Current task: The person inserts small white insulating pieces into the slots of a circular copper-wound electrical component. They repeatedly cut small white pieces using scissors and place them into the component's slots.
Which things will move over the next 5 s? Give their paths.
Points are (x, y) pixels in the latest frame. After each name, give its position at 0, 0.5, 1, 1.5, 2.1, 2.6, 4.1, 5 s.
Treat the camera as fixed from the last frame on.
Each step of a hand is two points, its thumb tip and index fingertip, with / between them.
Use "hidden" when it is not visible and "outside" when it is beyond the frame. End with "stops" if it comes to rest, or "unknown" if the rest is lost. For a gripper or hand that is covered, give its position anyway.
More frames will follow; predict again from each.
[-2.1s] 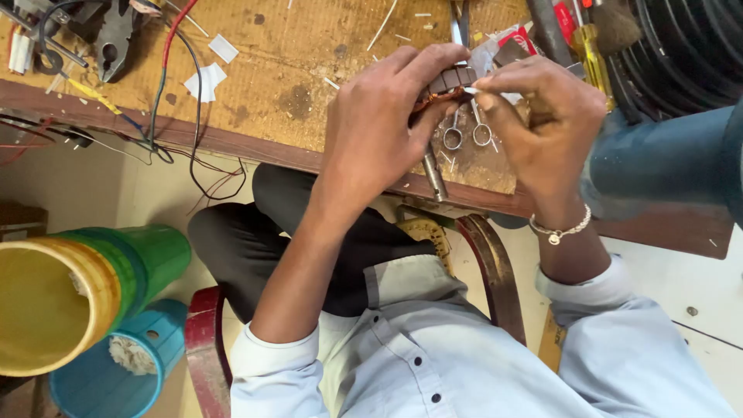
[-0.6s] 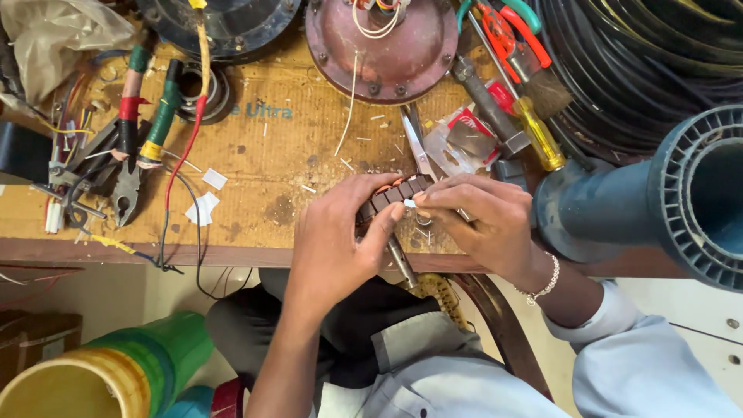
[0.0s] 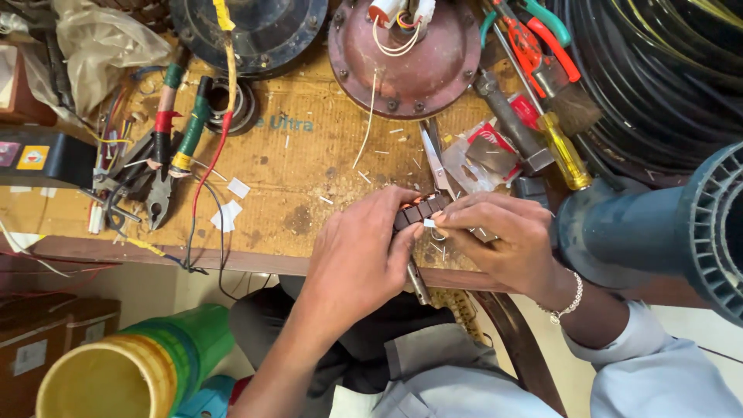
copper-wound circular stator with shaft: (409, 216) (424, 212) (420, 200) (424, 197) (427, 193) (419, 183) (426, 187) (427, 192)
small white insulating piece: (430, 223) (445, 216) (440, 203) (440, 203) (442, 200) (441, 186) hidden hidden
left hand: (413, 230)/(410, 200) (434, 225)/(434, 181) (431, 212)/(427, 174) (436, 212)/(428, 174) (435, 203)/(431, 171) (431, 195)/(425, 167) (429, 192)/(424, 176) (436, 199)/(428, 183)
right hand: (445, 230)/(448, 219) (441, 253)/(461, 211) (454, 204)/(461, 199) (453, 209)/(452, 205) (455, 207)/(450, 202) (457, 200)/(446, 190) (464, 209)/(460, 197) (474, 218)/(462, 204)

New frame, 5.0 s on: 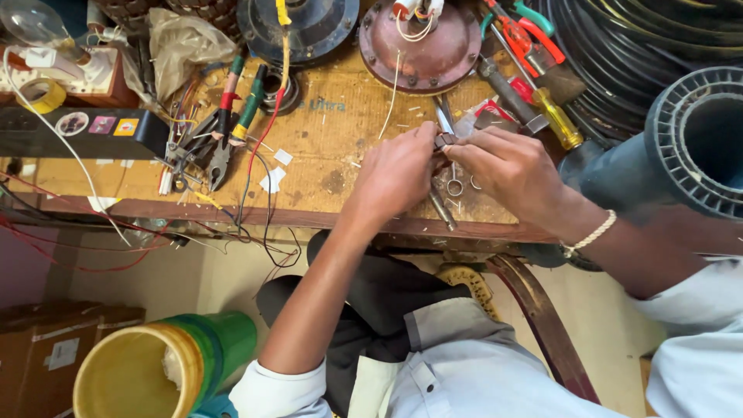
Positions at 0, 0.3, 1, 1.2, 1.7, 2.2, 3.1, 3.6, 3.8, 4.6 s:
copper-wound circular stator with shaft: (425, 151) (425, 147) (424, 147) (432, 153) (424, 170) (416, 189) (414, 192) (410, 191) (410, 187) (409, 201)
small white insulating piece: hidden hidden hidden (447, 156) (429, 177) (427, 199) (427, 199) (425, 196) (425, 194) (434, 215)
left hand: (432, 157)/(425, 143) (426, 152)/(427, 135) (423, 154)/(428, 133) (432, 169)/(445, 135) (440, 192)/(405, 158) (431, 202)/(405, 172) (431, 199)/(400, 181) (427, 196)/(399, 180) (426, 192)/(400, 178) (438, 218)/(406, 187)
right hand: (463, 164)/(450, 149) (466, 164)/(451, 144) (463, 164)/(447, 143) (456, 162)/(451, 142) (433, 180)/(434, 149) (427, 201)/(427, 165) (434, 199)/(418, 162) (437, 194)/(418, 160) (435, 195)/(421, 158) (426, 215)/(429, 179)

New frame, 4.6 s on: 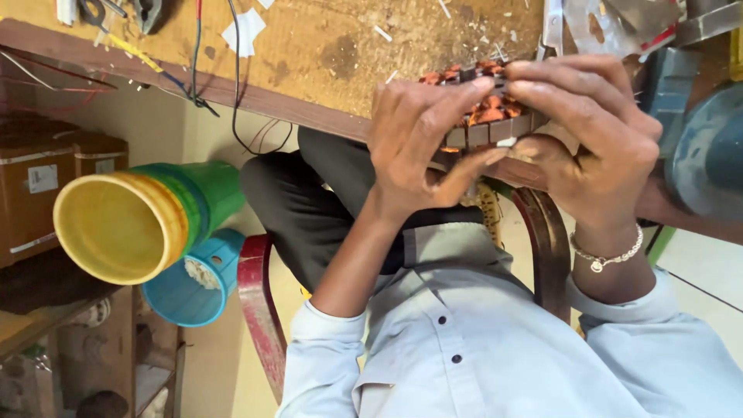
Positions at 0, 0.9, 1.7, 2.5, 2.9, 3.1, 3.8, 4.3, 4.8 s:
copper-wound circular stator with shaft: (474, 107) (485, 97) outside (480, 6) (464, 11) (466, 3) outside (471, 9) (471, 9)
left hand: (507, 145)/(478, 82) (514, 143)/(478, 109) (501, 46)/outside (474, 52)/outside (479, 46)/outside (487, 43)/outside (213, 85)/outside (107, 223)/(20, 213) (71, 250)/(8, 247)
right hand: (494, 141)/(519, 75) (503, 131)/(519, 83) (568, 96)/(590, 63) (505, 103)/(525, 43) (550, 88)/(524, 54) (555, 68)/(530, 58) (550, 63)/outside (593, 44)/(589, 10) (593, 56)/(570, 66)

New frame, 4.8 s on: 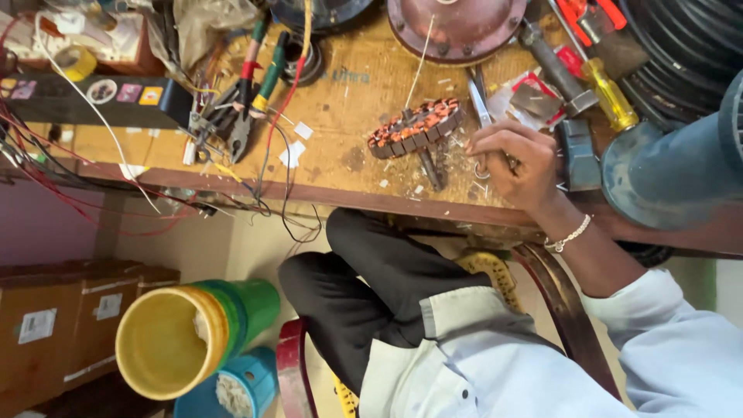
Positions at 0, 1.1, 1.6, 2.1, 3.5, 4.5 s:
steel scissors: (484, 117) (484, 117) (484, 117) (484, 117) (491, 150) (461, 280)
small white insulating piece: hidden hidden hidden (313, 203) (395, 224) (423, 231)
left hand: (145, 327)/(106, 324) (230, 255)/(219, 238) (311, 209)/(276, 177) (325, 230)/(314, 209) (386, 225)/(387, 216) (419, 233)/(419, 225)
right hand: (490, 143)/(478, 150) (505, 128)/(497, 129) (511, 142)/(501, 153) (509, 156)/(492, 164) (517, 194)/(525, 155) (493, 258)/(482, 240)

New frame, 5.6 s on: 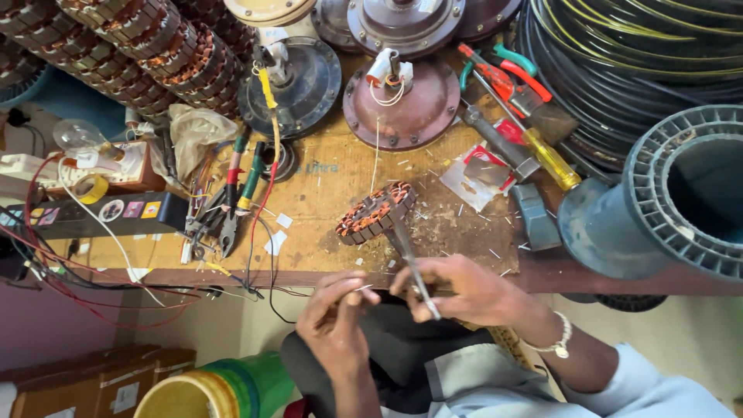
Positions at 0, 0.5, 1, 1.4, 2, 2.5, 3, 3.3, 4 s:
steel scissors: (412, 265) (378, 307) (384, 311) (385, 308) (390, 307) (393, 304) stops
small white insulating piece: (365, 288) (333, 283) (321, 291) (322, 292) (323, 286) (326, 284) (325, 284) (326, 280) (345, 290)
left hand: (357, 293)/(357, 283) (325, 290)/(322, 281) (312, 297)/(312, 288) (311, 295)/(314, 285) (312, 289)/(315, 278) (314, 287)/(319, 279) (313, 285)/(319, 279) (315, 281)/(320, 275) (336, 290)/(340, 284)
right hand: (414, 322)/(401, 299) (414, 368)/(385, 345) (427, 361)/(398, 338) (430, 358)/(407, 337) (433, 360)/(405, 336) (433, 357)/(413, 335) (432, 349)/(419, 334) (435, 350)/(418, 336) (424, 362)/(403, 334)

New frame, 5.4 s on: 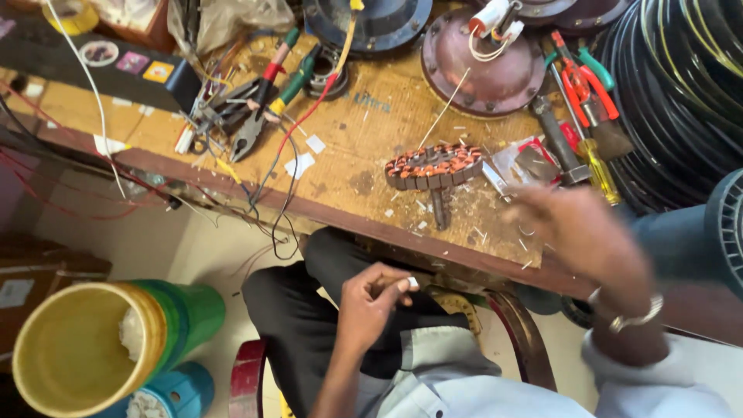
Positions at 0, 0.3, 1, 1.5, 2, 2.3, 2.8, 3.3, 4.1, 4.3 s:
small white insulating piece: (412, 283) (390, 273) (417, 269) (417, 258) (417, 248) (413, 240) (439, 244) (439, 259) (414, 263) hidden
left hand: (404, 282)/(407, 278) (387, 276)/(388, 277) (399, 270)/(398, 265) (416, 255)/(414, 253) (406, 250)/(400, 252) (403, 242)/(398, 245) (435, 243)/(425, 237) (424, 260)/(417, 256) (395, 262)/(401, 259) (402, 276)/(402, 269)
right hand: (511, 217)/(506, 190) (397, 278)/(393, 261) (442, 282)/(445, 270) (445, 263)/(457, 249) (437, 258)/(435, 237) (425, 245)/(424, 230) (458, 247)/(467, 234) (454, 261)/(455, 242) (429, 264)/(429, 251) (436, 292)/(443, 275)

